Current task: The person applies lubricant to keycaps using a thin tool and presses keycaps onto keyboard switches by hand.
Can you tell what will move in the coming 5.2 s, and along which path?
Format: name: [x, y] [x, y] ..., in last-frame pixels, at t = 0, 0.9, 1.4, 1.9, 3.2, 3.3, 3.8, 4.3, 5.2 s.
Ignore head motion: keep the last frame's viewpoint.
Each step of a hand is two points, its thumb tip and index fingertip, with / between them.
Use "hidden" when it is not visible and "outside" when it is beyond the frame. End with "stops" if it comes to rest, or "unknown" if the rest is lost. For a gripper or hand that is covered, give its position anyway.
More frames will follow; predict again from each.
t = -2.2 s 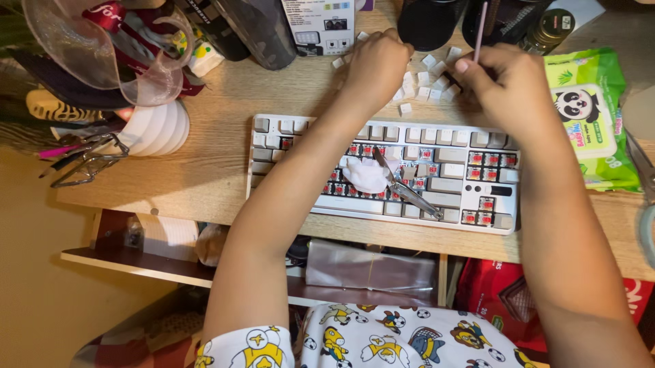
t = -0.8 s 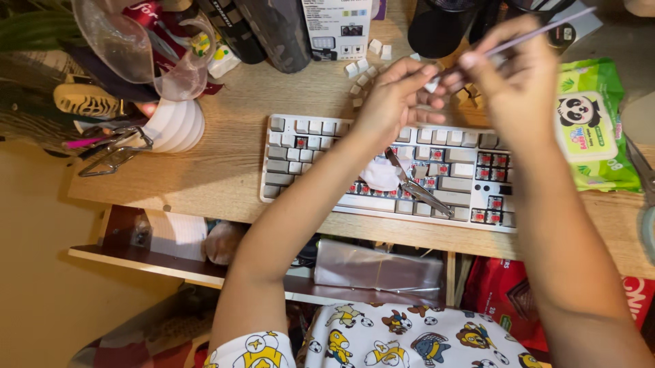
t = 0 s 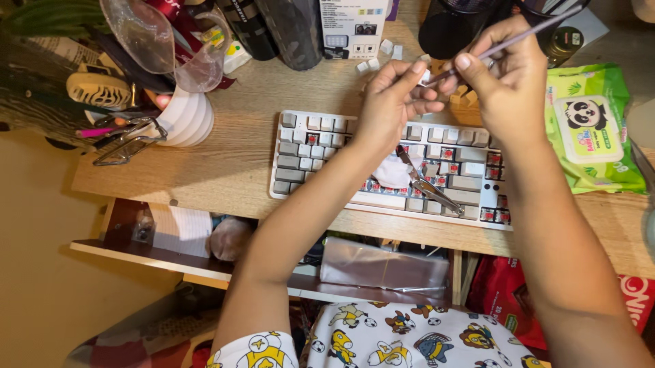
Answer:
thin pink brush: [501, 47] [375, 88] [359, 112] [350, 113] [345, 116] [345, 116] [347, 115] [420, 100] [539, 24]
white keycap: [424, 77] [345, 113] [342, 142] hidden hidden hidden hidden hidden hidden
left hand: [420, 65]/[425, 72] [353, 122]/[346, 100] [344, 148]/[342, 135] [344, 146]/[342, 139] [338, 138]/[336, 137] [338, 138]/[337, 136] [335, 140]/[339, 133] [395, 118]/[396, 111] [480, 49]/[476, 55]
right hand: [461, 51]/[481, 50] [359, 113]/[357, 106] [352, 137]/[352, 121] [356, 142]/[358, 133] [351, 142]/[354, 125] [356, 143]/[359, 129] [360, 140]/[360, 126] [420, 118]/[413, 108] [523, 53]/[521, 40]

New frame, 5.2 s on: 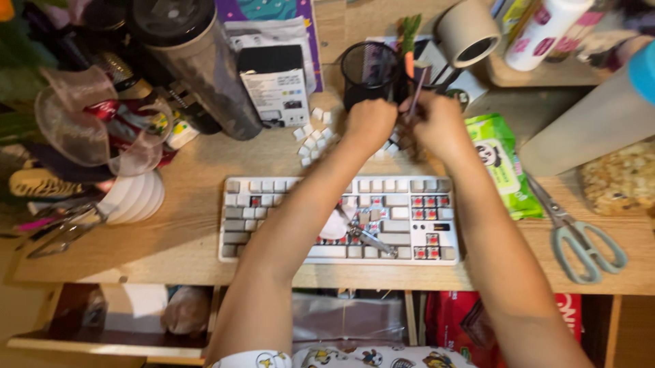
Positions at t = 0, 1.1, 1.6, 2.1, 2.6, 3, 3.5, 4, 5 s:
thin pink brush: [416, 97] [422, 96] [399, 115] [396, 110] [398, 107] [365, 113] [311, 177] [298, 185] [324, 159]
white keycap: hidden [379, 128] [353, 138] [347, 135] [349, 135] [327, 146] [297, 205] hidden hidden
left hand: [385, 114]/[384, 118] [365, 122]/[376, 120] [341, 135]/[353, 130] [338, 132]/[349, 125] [336, 133]/[349, 126] [319, 145]/[322, 131] [298, 212]/[291, 205] [295, 213]/[290, 210] [325, 180]/[311, 176]
right hand: [411, 118]/[406, 109] [390, 118]/[402, 103] [364, 128]/[371, 125] [355, 134]/[365, 130] [360, 122]/[369, 119] [361, 131]/[352, 127] [308, 198]/[308, 190] [311, 207]/[309, 199] [329, 169]/[336, 166]

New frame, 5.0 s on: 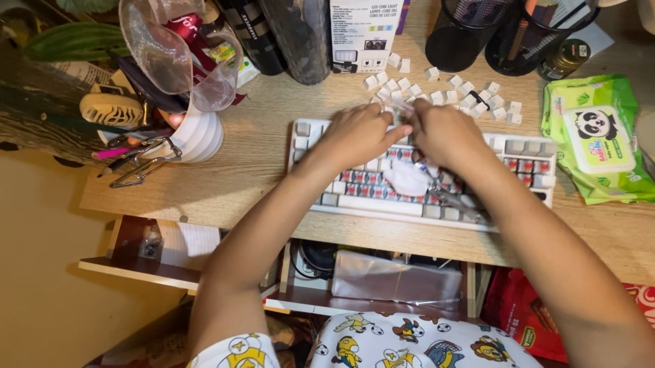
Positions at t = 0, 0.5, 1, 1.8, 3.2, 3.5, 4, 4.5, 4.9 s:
thin pink brush: [406, 107] [460, 68] [447, 94] [481, 91] [516, 92] [431, 145] [455, 129] [484, 73] [467, 88]
left hand: [408, 130]/[388, 126] [415, 110]/[404, 114] [423, 110]/[418, 114] [443, 128]/[445, 124] [429, 189]/[416, 164] [413, 187]/[416, 169] [426, 189]/[412, 174] [394, 91]/[397, 88] [397, 104]/[399, 99]
right hand: [411, 120]/[417, 117] [453, 78]/[445, 91] [447, 106]/[444, 111] [471, 105]/[469, 97] [511, 106]/[502, 103] [436, 158]/[436, 145] [452, 142]/[455, 130] [480, 83]/[479, 82] [468, 97]/[466, 92]

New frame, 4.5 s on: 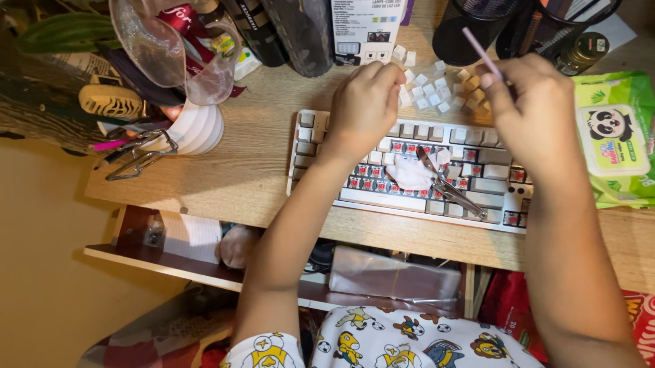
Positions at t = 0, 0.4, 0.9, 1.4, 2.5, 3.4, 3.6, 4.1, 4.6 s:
thin pink brush: [491, 66] [473, 82] [434, 135] [429, 143] [437, 148] [435, 156] [433, 152] [427, 155] [428, 161]
metal nail clipper: [450, 190] [450, 190] [450, 190] [450, 190] [436, 179] hidden hidden hidden [430, 179]
left hand: [394, 85]/[398, 81] [397, 98]/[400, 93] [415, 165]/[415, 161] [413, 171]/[428, 154] [421, 168]/[424, 154] [427, 172]/[426, 166] [422, 180]/[424, 157] [420, 179]/[423, 158] [419, 189]/[421, 167]
right hand: [487, 77]/[486, 76] [473, 92]/[471, 86] [436, 150]/[436, 138] [434, 168]/[437, 153] [438, 166]/[440, 152] [433, 175]/[436, 160] [433, 180]/[432, 153] [429, 181]/[427, 141] [440, 186]/[431, 158]

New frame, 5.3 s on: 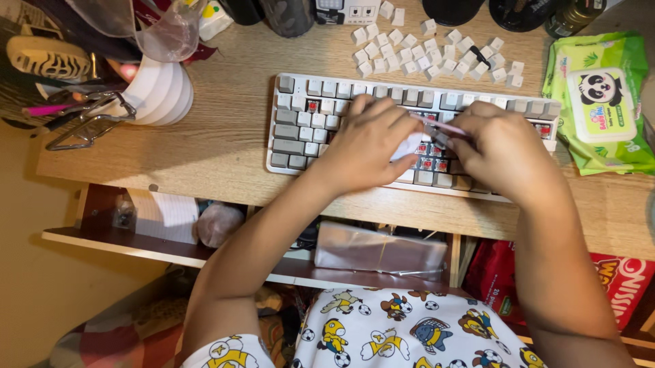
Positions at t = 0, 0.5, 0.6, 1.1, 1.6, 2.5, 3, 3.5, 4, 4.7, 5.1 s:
thin pink brush: [445, 127] [472, 46] [471, 45] [493, 32] [514, 4] outside outside [535, 2] [435, 73] [466, 66] [487, 69]
white keycap: hidden hidden hidden [455, 52] [429, 29] [427, 35] [429, 36] [415, 43] [390, 79] [409, 95] [433, 99]
metal nail clipper: [442, 139] [461, 141] stops
left hand: [415, 156]/[418, 130] [429, 63]/[435, 58] [436, 59]/[442, 58] [464, 58]/[460, 43] [425, 30]/[433, 15] [412, 33]/[432, 22] [412, 31]/[433, 21] [406, 39]/[422, 29] [392, 82]/[386, 63] [411, 101]/[405, 90] [427, 110]/[425, 101]
right hand: [454, 147]/[451, 136] [472, 64]/[465, 57] [471, 63]/[466, 51] [469, 51]/[468, 42] outside/[494, 16] outside/[475, 12] outside/[473, 16] [490, 6]/[475, 26] [409, 92]/[412, 82] [437, 86]/[447, 77] [462, 85]/[475, 78]

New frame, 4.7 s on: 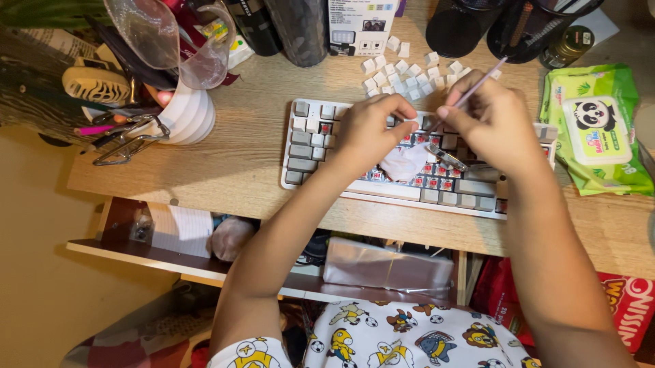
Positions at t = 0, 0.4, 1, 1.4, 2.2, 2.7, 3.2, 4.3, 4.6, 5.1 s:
thin pink brush: [467, 95] [487, 98] [469, 105] [460, 108] [474, 108] [472, 109] [467, 109] [466, 118] [450, 116] [437, 119]
white keycap: [414, 121] [437, 124] [436, 134] [436, 136] [439, 140] [436, 140] [436, 138] [435, 141] hidden hidden
left hand: [417, 126]/[411, 116] [432, 134]/[430, 126] [433, 141]/[443, 124] [432, 141]/[448, 126] [432, 144]/[440, 139] [431, 146]/[440, 134] [430, 148]/[438, 131] [430, 145]/[434, 135] [429, 144]/[433, 140] [425, 153]/[428, 148]
right hand: [440, 113]/[450, 105] [464, 112]/[476, 106] [455, 118]/[453, 108] [450, 138]/[446, 119] [458, 122]/[457, 112] [456, 124]/[456, 114] [450, 133]/[451, 117] [447, 142]/[452, 132] [447, 141]/[450, 129] [452, 140]/[443, 129]

